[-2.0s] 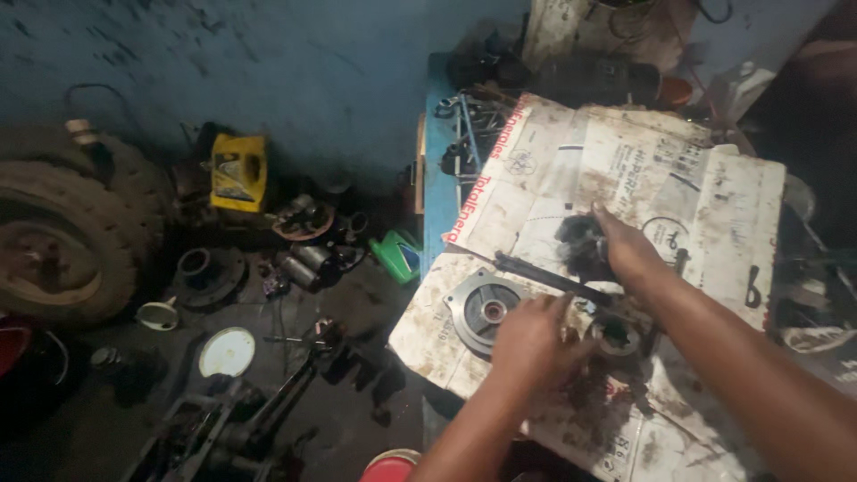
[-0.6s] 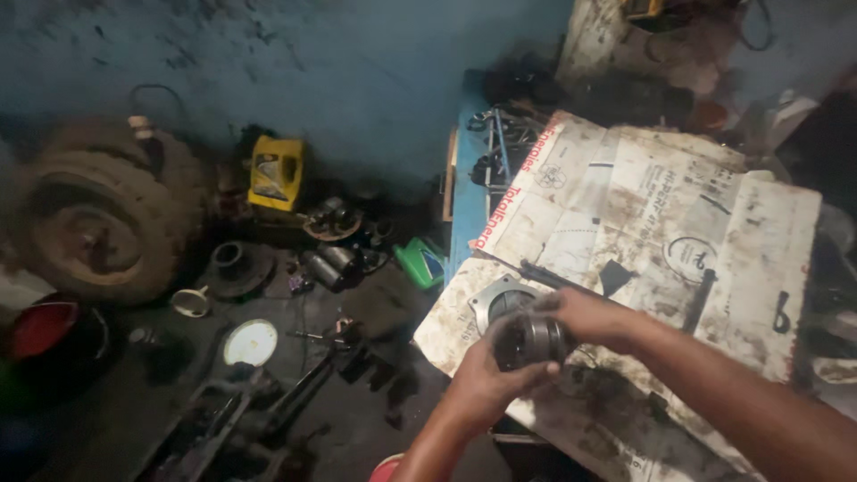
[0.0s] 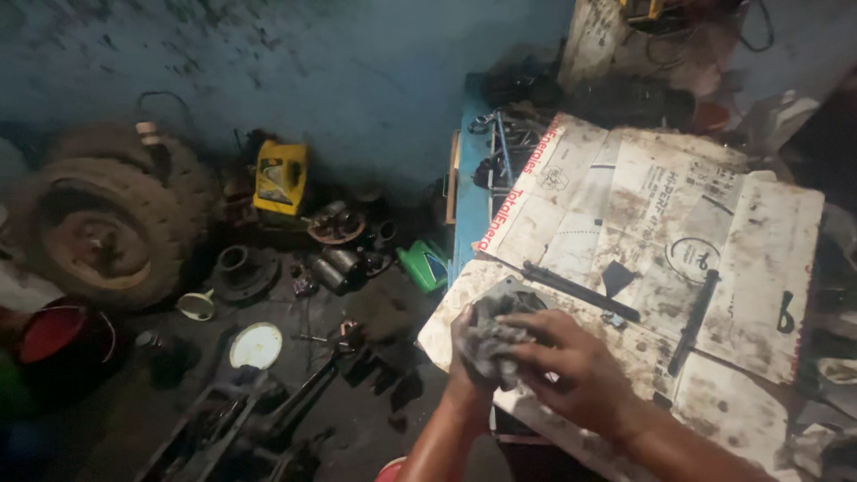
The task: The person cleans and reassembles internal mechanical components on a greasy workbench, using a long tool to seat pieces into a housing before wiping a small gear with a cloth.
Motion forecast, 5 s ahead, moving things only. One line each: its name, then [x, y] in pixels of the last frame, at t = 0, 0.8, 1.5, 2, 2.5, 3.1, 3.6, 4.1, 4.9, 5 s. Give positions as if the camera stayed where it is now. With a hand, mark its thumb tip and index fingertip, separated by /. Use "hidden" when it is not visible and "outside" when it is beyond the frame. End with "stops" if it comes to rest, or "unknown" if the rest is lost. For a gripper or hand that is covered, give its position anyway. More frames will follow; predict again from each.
greasy grey rag: [493, 337] [517, 377] [518, 375] [527, 379] [526, 370] [527, 324] [592, 322] [525, 336] [607, 362] [615, 359]
small round splined gear: hidden hidden hidden [505, 363] [513, 334] [521, 304] [471, 302] [491, 322] [540, 353] [546, 357]
left hand: [464, 314]/[507, 309] [506, 331]/[504, 340] [506, 318]/[513, 343] [497, 331]/[524, 339] [504, 296]/[511, 300] [531, 264]/[526, 287] [442, 280]/[474, 279] [462, 314]/[511, 315] [560, 349]/[593, 354] [570, 351]/[605, 358]
right hand: [518, 373]/[505, 349] [530, 429]/[537, 408] [515, 426]/[527, 405] [515, 419]/[533, 407] [523, 353]/[512, 360] [531, 350]/[541, 342] [599, 308]/[570, 319] [517, 379]/[520, 359] [595, 419]/[611, 379] [601, 415]/[621, 371]

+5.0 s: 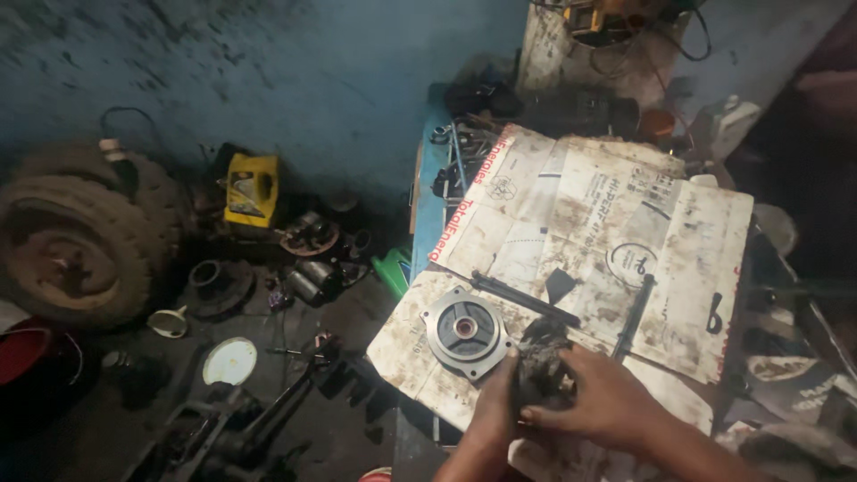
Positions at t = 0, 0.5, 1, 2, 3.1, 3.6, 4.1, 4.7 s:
greasy grey rag: [544, 364] [568, 312] [467, 327] [454, 315] [506, 348] [464, 304] [442, 403] [512, 418]
small round splined gear: [481, 362] [510, 381] [533, 367] [578, 340] stops
square metal housing cover: [466, 331] [466, 331] [466, 331] [448, 327] [469, 332] [463, 336] [470, 329] [467, 336]
left hand: [509, 356]/[543, 362] [523, 368]/[524, 358] [454, 334]/[459, 322] [459, 365]/[417, 307] [459, 380]/[420, 317] [456, 376]/[419, 320] [456, 374]/[418, 318] [455, 387]/[469, 300]
right hand: [526, 420]/[552, 375] [564, 364]/[584, 332] [519, 342]/[507, 323] [454, 318]/[447, 294] [485, 352]/[494, 342] [466, 300]/[462, 290] [440, 412]/[444, 391] [523, 420]/[526, 386]

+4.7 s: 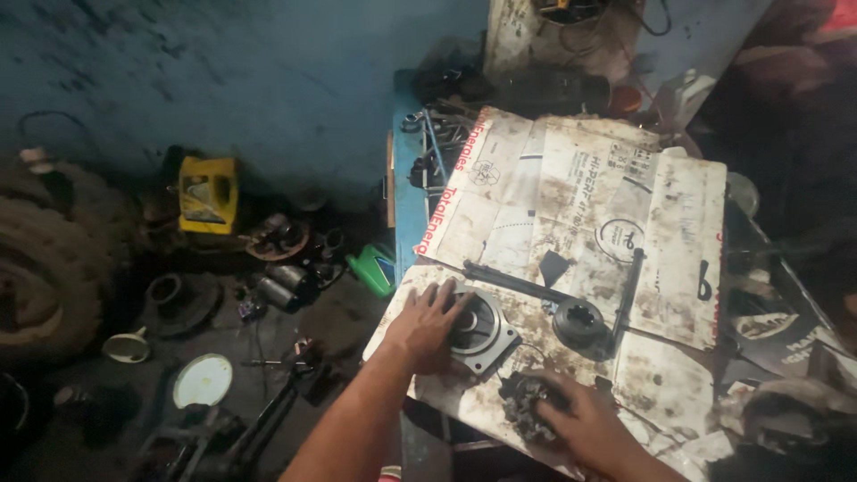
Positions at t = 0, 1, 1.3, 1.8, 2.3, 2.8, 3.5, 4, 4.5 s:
greasy grey rag: [528, 404] [529, 323] [485, 292] [492, 277] [441, 346] [488, 376] [485, 305] [543, 386] [543, 386]
square metal housing cover: [473, 328] [487, 307] [455, 324] [462, 336] [460, 328] [468, 344] [459, 343] [457, 346] [505, 316]
left hand: [467, 382]/[470, 291] [512, 347]/[469, 291] [421, 304]/[446, 300] [410, 317]/[443, 306] [406, 318]/[445, 313] [414, 320]/[453, 317] [414, 323]/[447, 316] [411, 330]/[437, 324] [508, 320]/[508, 285]
right hand: [541, 405]/[537, 371] [561, 298]/[544, 305] [514, 285]/[501, 282] [505, 266]/[503, 253] [442, 362]/[436, 334] [484, 378]/[471, 357] [474, 323]/[461, 314] [562, 373]/[548, 349] [619, 301]/[616, 291]

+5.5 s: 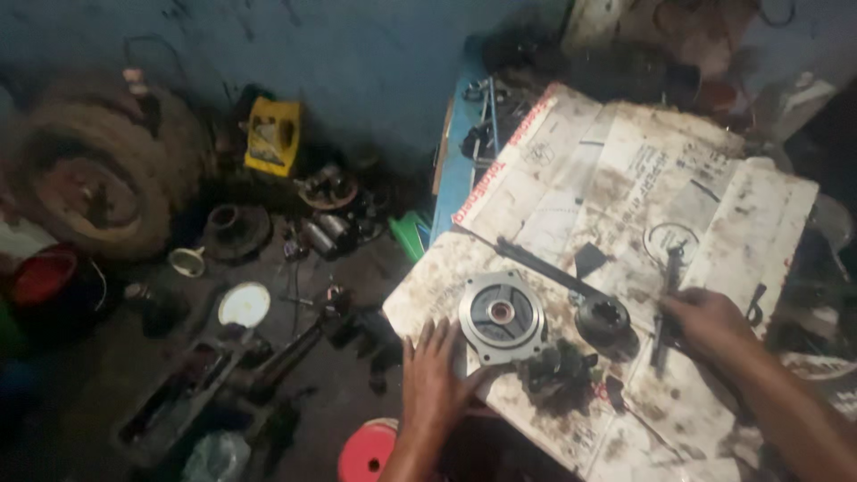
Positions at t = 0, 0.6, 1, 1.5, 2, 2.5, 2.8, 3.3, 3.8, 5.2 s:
long black bolt: [666, 307] [555, 232] [543, 234] [535, 242] [538, 244] [539, 247] [527, 247] [526, 238] stops
left hand: [494, 369]/[452, 320] [493, 363]/[454, 296] [496, 377]/[457, 294] [498, 377]/[459, 296] [499, 377]/[459, 296] [497, 374]/[459, 296] [498, 373]/[458, 294] [525, 260]/[518, 251] [521, 255]/[519, 243] [496, 275]/[484, 261]
right hand: [660, 305]/[669, 313] [547, 247]/[546, 236] [533, 248]/[538, 239] [523, 254]/[537, 243] [526, 259]/[535, 256] [520, 256]/[536, 242] [531, 257]/[532, 244] [520, 250]/[534, 234] [535, 239]/[522, 221] [520, 245]/[523, 236]

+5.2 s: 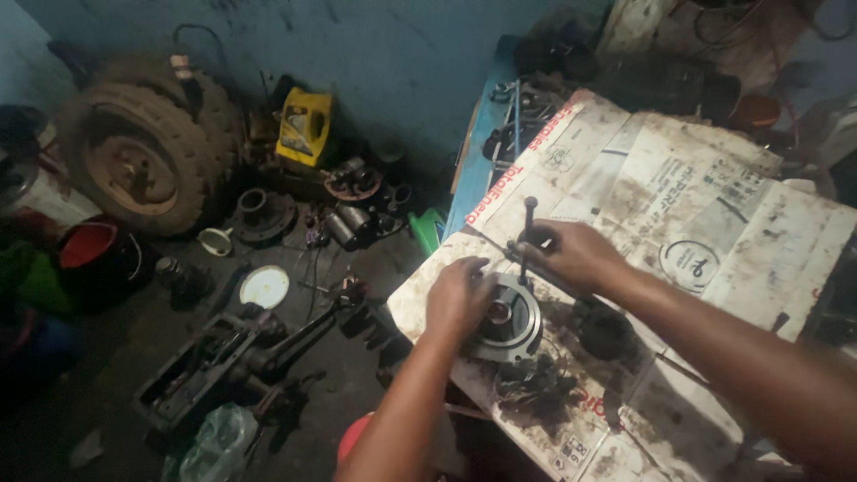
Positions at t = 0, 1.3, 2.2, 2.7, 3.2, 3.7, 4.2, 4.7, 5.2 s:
greasy grey rag: [533, 386] [533, 386] [533, 386] [533, 386] [533, 386] [533, 386] [528, 391] [526, 371] [554, 354]
long black bolt: [526, 244] [587, 240] [570, 251] [563, 258] [525, 267] [476, 263] [505, 268] [496, 300] [480, 300]
left hand: [493, 276]/[483, 261] [529, 269]/[527, 257] [490, 273]/[503, 269] [500, 266]/[508, 263] [488, 260]/[487, 256] [478, 271]/[478, 261] [485, 308]/[483, 300] [474, 321]/[472, 317] [470, 317]/[468, 313]
right hand: [515, 248]/[522, 239] [577, 240]/[564, 250] [560, 248]/[543, 259] [556, 254]/[536, 258] [511, 280]/[507, 281] [515, 426]/[514, 381] [514, 416]/[510, 374] [513, 384]/[519, 354] [550, 364]/[566, 328]

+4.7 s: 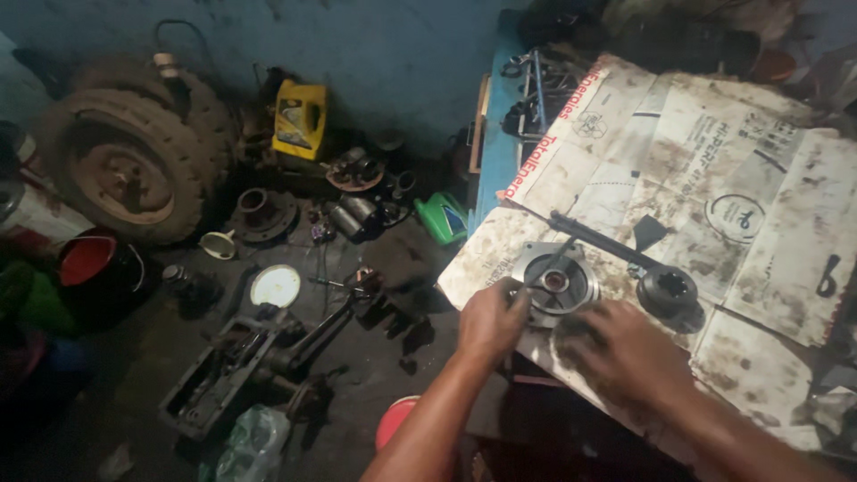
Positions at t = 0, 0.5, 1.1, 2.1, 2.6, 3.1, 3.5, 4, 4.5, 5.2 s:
greasy grey rag: [578, 337] [600, 319] [554, 285] [581, 274] [585, 271] [577, 258] [594, 246] [571, 260] [582, 279] [678, 255]
long black bolt: [542, 272] [525, 273] hidden [525, 292] [519, 296] [535, 261] [499, 271] [529, 267] [538, 268] hidden
left hand: [525, 294]/[517, 292] [521, 290]/[513, 289] [546, 304]/[547, 306] [494, 306]/[496, 298] [487, 313]/[490, 301] [545, 276]/[543, 274] [540, 283]/[543, 282] [534, 281]/[524, 277] [530, 282]/[520, 280] [503, 278]/[491, 284]
right hand: [569, 350]/[568, 322] [598, 328]/[608, 292] [561, 301]/[541, 271] [577, 275]/[570, 274] [599, 268]/[588, 263] [600, 279]/[572, 245] [597, 248]/[618, 237] [596, 238]/[588, 240] [591, 252]/[588, 254] [558, 296]/[578, 262]

